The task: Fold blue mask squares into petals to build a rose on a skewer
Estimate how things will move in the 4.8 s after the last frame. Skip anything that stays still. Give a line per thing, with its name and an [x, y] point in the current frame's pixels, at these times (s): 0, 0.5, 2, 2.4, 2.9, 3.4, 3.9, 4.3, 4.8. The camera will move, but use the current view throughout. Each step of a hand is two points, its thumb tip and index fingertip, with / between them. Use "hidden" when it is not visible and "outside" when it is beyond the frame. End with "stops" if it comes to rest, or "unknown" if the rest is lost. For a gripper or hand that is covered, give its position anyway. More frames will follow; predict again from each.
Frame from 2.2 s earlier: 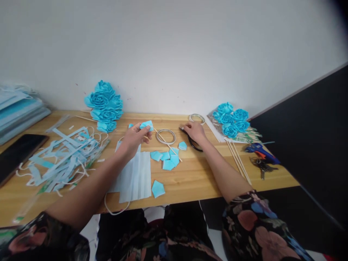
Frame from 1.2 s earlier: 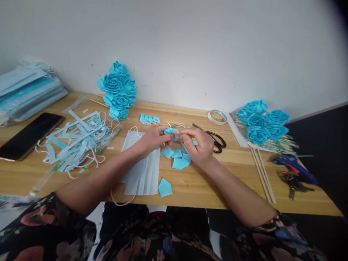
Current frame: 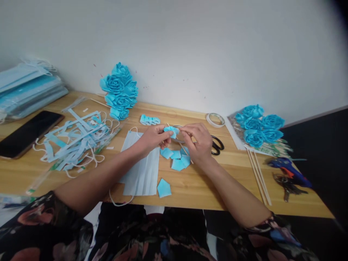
folded blue mask petal: [171, 132] [170, 132] [174, 134] [178, 132] [175, 131] stops
right hand: [183, 132]/[178, 131] [177, 135]/[173, 135] [175, 137]/[170, 127] [180, 134]/[176, 124] [182, 130]/[175, 128] [178, 134]/[176, 125] stops

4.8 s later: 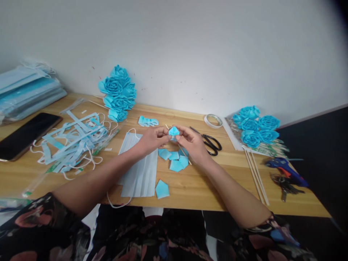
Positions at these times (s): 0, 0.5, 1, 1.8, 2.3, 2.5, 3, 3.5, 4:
right hand: [176, 136]/[173, 127] [178, 134]/[176, 126] [184, 131]/[182, 129] [177, 138]/[175, 142] [178, 138]/[175, 142] [178, 137]/[174, 141] [177, 136]/[178, 122] [176, 138]/[175, 126] [180, 135]/[178, 124]

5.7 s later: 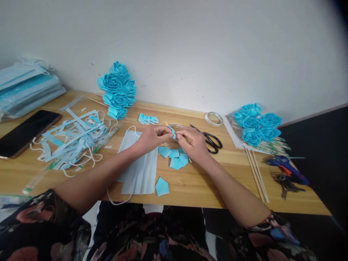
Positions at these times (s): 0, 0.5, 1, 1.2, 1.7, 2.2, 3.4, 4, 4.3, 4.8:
right hand: [178, 135]/[175, 139] [180, 131]/[181, 120] [178, 135]/[176, 124] [178, 134]/[178, 122] [178, 132]/[174, 125] [177, 136]/[178, 142] stops

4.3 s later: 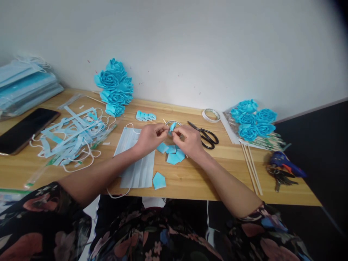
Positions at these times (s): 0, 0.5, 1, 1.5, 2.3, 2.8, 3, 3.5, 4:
folded blue mask petal: [172, 128] [172, 127] [173, 127] [183, 118] [181, 119] [178, 121] [178, 122] stops
left hand: [165, 132]/[168, 135] [166, 131]/[168, 134] [168, 130]/[169, 132] [146, 91]/[147, 96] [74, 120]/[77, 114] unknown
right hand: [174, 133]/[174, 138] [174, 133]/[174, 138] [175, 132]/[174, 138] [187, 124]/[185, 127] [184, 125]/[183, 128] [182, 126]/[181, 129] [182, 126]/[180, 130] stops

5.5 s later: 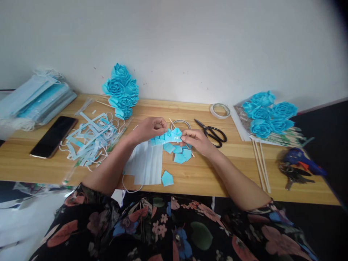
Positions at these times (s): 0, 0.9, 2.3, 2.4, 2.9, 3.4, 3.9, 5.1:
folded blue mask petal: [176, 135] [176, 135] [178, 130] [179, 131] [180, 130] [179, 132] [188, 120] [160, 111]
strip of joined blue petals: [161, 139] [163, 141] [167, 139] [168, 139] [169, 138] [168, 140] [177, 124] [156, 116]
left hand: [168, 131]/[164, 132] [173, 130]/[174, 130] [175, 129]/[176, 121] [176, 129]/[176, 122] [176, 131]/[171, 135] [175, 133]/[170, 136] [159, 105]/[160, 99] [150, 176]/[155, 177]
right hand: [180, 138]/[181, 144] [179, 138]/[181, 144] [175, 137]/[174, 136] [175, 137]/[174, 137] [176, 137]/[178, 138] [174, 139]/[179, 140] [184, 127]/[185, 129] [164, 120]/[162, 118]

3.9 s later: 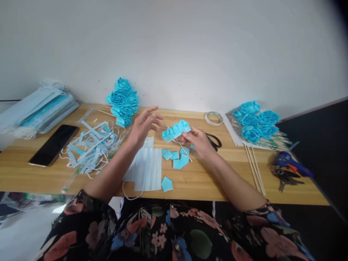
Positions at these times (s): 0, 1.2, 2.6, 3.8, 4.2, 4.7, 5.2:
folded blue mask petal: [185, 127] [161, 119] [155, 115] [161, 117] stops
strip of joined blue petals: [175, 131] [159, 124] [154, 119] stops
left hand: [159, 114]/[159, 108] [150, 181]/[155, 182] [149, 183]/[154, 183] [148, 179]/[153, 179] [141, 171]/[145, 172] [152, 123]/[153, 121] [155, 119]/[154, 120]
right hand: [181, 133]/[182, 136] [162, 127]/[161, 126] [158, 119]/[157, 119] [163, 117]/[162, 116] [200, 123]/[196, 122] [201, 126]/[198, 124] [200, 128]/[196, 125]

